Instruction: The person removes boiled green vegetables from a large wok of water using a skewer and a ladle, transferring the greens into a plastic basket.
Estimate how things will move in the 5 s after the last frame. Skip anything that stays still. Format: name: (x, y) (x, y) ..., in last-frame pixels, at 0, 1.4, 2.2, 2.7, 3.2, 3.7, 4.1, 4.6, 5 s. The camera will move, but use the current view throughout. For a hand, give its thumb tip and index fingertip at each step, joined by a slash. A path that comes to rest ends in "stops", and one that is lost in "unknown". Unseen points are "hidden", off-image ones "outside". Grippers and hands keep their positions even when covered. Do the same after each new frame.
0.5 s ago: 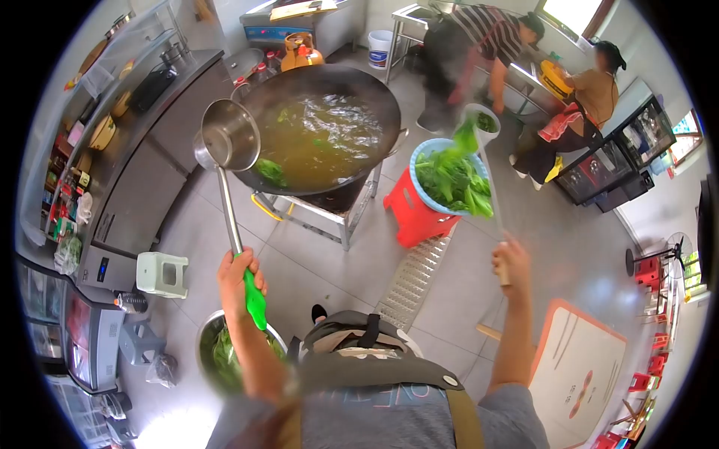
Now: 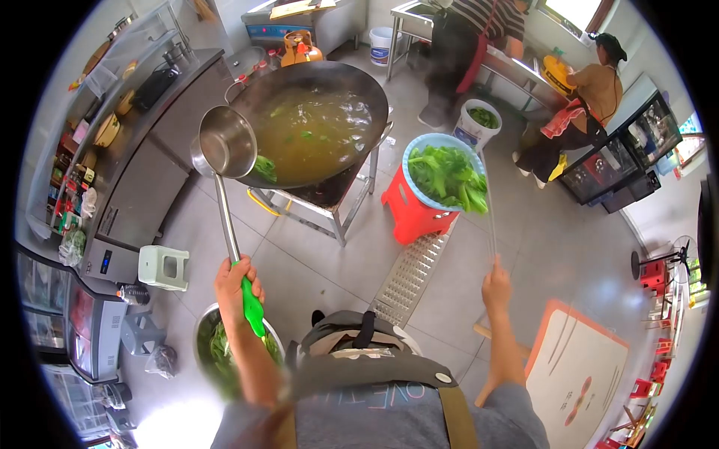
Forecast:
steel ladle with green handle: (220, 191) (140, 237) (170, 215) (168, 214) (163, 209) (145, 225) (130, 243) (133, 235) (135, 236)
long metal skewer with wooden handle: (492, 219) (309, 186) (453, 238) (444, 233) (434, 226) (327, 143) (251, 169) (266, 131) (261, 154)
clump of boiled leafy greens: (265, 168) (254, 122) hidden hidden hidden hidden hidden hidden hidden
small boiled green leaf: hidden hidden hidden hidden hidden hidden (213, 135) (207, 143) (236, 126)
left hand: (243, 259)/(245, 260) (169, 283)/(171, 283) (195, 276)/(197, 274) (188, 271)/(192, 271) (185, 263)/(187, 263) (169, 275)/(171, 274) (155, 286)/(156, 285) (155, 278)/(157, 277) (157, 280)/(159, 279)
right hand: (492, 275)/(498, 257) (359, 241)/(344, 230) (455, 272)/(456, 265) (442, 283)/(450, 271) (432, 269)/(441, 255) (345, 176)/(345, 176) (271, 179)/(268, 182) (284, 155)/(287, 151) (274, 166)/(274, 165)

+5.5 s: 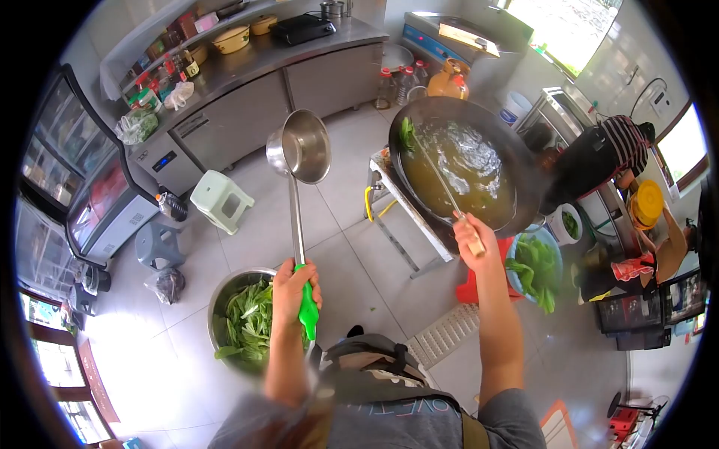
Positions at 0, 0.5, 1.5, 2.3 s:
steel ladle with green handle: (294, 196) (372, 239) (427, 340) (399, 348)
long metal skewer with wooden handle: (445, 187) (573, 261) (544, 273) (575, 298)
small boiled green leaf: (407, 134) (449, 174) (449, 174) (518, 149)
left hand: (310, 266)/(308, 265) (374, 315)/(373, 312) (431, 399)/(427, 395) (407, 404)/(405, 400)
right hand: (471, 215)/(459, 215) (581, 318)/(571, 302) (550, 317)/(548, 304) (577, 341)/(571, 330)

